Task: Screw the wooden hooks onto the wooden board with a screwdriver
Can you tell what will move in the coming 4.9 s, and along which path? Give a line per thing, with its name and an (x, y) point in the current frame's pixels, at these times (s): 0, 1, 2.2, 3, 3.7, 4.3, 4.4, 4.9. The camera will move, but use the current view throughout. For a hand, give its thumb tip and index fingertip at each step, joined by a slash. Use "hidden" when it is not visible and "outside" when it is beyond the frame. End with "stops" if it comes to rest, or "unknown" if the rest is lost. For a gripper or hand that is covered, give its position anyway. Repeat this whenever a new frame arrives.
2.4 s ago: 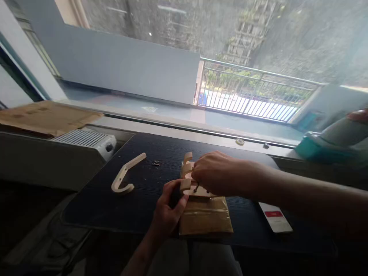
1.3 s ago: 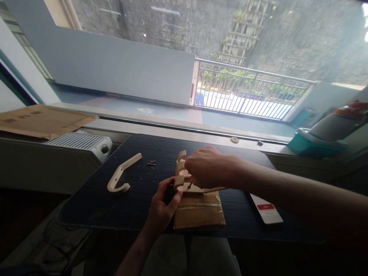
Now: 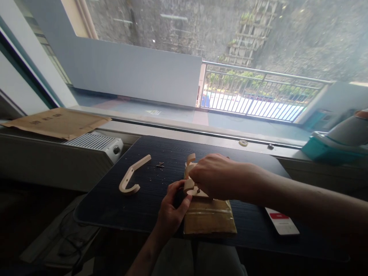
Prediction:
black-handled screwdriver: (199, 189) (201, 188) (203, 185) (206, 183) (203, 186) (206, 183) (204, 187) (201, 191)
right hand: (202, 186)/(204, 189) (204, 182)/(206, 184) (211, 183)/(209, 185) (215, 181)/(209, 180) (206, 183)/(211, 183) (214, 182)/(213, 188) (212, 183)/(213, 186) (213, 187)/(212, 194)

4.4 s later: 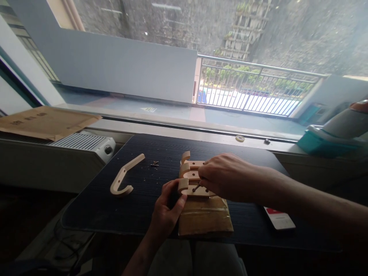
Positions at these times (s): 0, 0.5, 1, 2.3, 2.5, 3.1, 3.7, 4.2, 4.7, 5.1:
black-handled screwdriver: (198, 186) (195, 191) (211, 180) (233, 183) (235, 183) (226, 181) (210, 189) (215, 183) (211, 184) (205, 179)
left hand: (184, 195)/(180, 182) (183, 195)/(179, 181) (183, 196)/(180, 180) (187, 204)/(182, 179) stops
right hand: (206, 181)/(208, 185) (207, 187)/(206, 194) (216, 174)/(224, 183) (229, 187)/(226, 184) (229, 188)/(226, 184) (236, 183)/(233, 187) (216, 185)/(219, 193) (222, 184)/(215, 182) (211, 170)/(220, 176) (211, 179)/(215, 184)

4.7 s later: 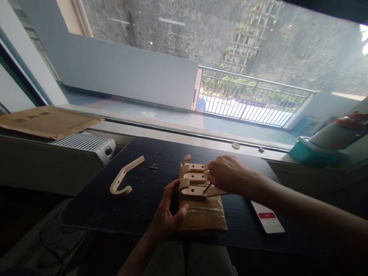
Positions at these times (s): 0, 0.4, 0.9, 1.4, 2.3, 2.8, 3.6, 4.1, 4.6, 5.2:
black-handled screwdriver: (208, 186) (202, 181) (195, 188) (193, 189) (194, 187) (193, 188) (194, 186) (196, 184) (194, 187) (195, 184)
right hand: (208, 174)/(216, 180) (208, 181)/(212, 186) (204, 184)/(204, 190) (197, 184)/(195, 189) (203, 182)/(201, 190) (201, 183)/(199, 190) (205, 183)/(201, 186) (200, 185)/(201, 182) (195, 179)/(199, 182) (203, 181)/(202, 185)

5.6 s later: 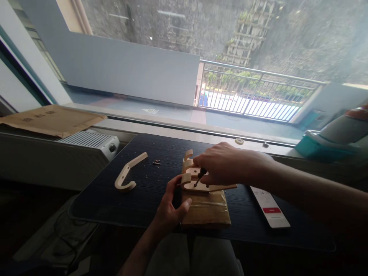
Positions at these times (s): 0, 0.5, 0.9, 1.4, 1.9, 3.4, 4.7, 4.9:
black-handled screwdriver: (201, 174) (198, 178) (201, 172) (200, 179) (195, 182) (199, 177) (195, 182) (196, 182)
right hand: (203, 178)/(201, 173) (203, 174)/(209, 179) (206, 172)/(205, 172) (210, 174)/(212, 180) (199, 173)/(199, 178) (204, 177)/(208, 182) (203, 177)/(203, 181) (198, 177)/(202, 175)

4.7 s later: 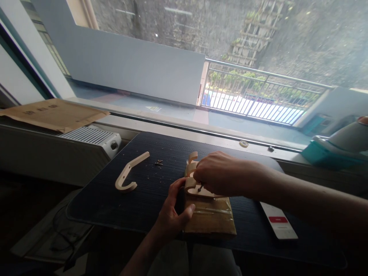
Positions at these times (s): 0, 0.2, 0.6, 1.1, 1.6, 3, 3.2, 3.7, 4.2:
black-handled screwdriver: (201, 187) (201, 187) (205, 183) (201, 187) (201, 186) (239, 181) (243, 188) (244, 186) (244, 184)
left hand: (191, 205)/(186, 180) (191, 204)/(187, 180) (192, 205)/(187, 180) (191, 204)/(186, 180) (192, 204)/(186, 180) (189, 208)/(174, 185) (200, 218)/(185, 188) (200, 216)/(183, 187) (193, 193)/(188, 176)
right hand: (210, 183)/(209, 187) (204, 183)/(208, 180) (215, 182)/(210, 184) (205, 180)/(211, 180) (209, 182)/(209, 187) (245, 183)/(238, 183) (244, 196)/(237, 186) (244, 196)/(231, 185) (248, 193)/(235, 183)

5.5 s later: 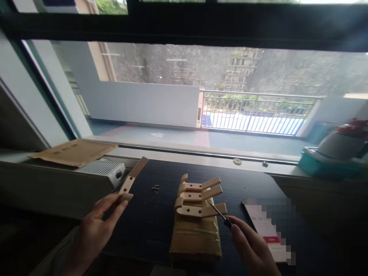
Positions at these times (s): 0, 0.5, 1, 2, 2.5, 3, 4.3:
black-handled screwdriver: (225, 219) (256, 234) (239, 249) hidden hidden (229, 240) (223, 231)
wooden hook: (128, 182) (193, 233) (192, 245) (196, 232) stops
left hand: (129, 203)/(128, 197) (166, 234)/(176, 235) (174, 249)/(179, 234) (174, 235)/(178, 220) unknown
right hand: (234, 225)/(226, 218) (247, 242)/(243, 229) (224, 241)/(223, 237) unknown

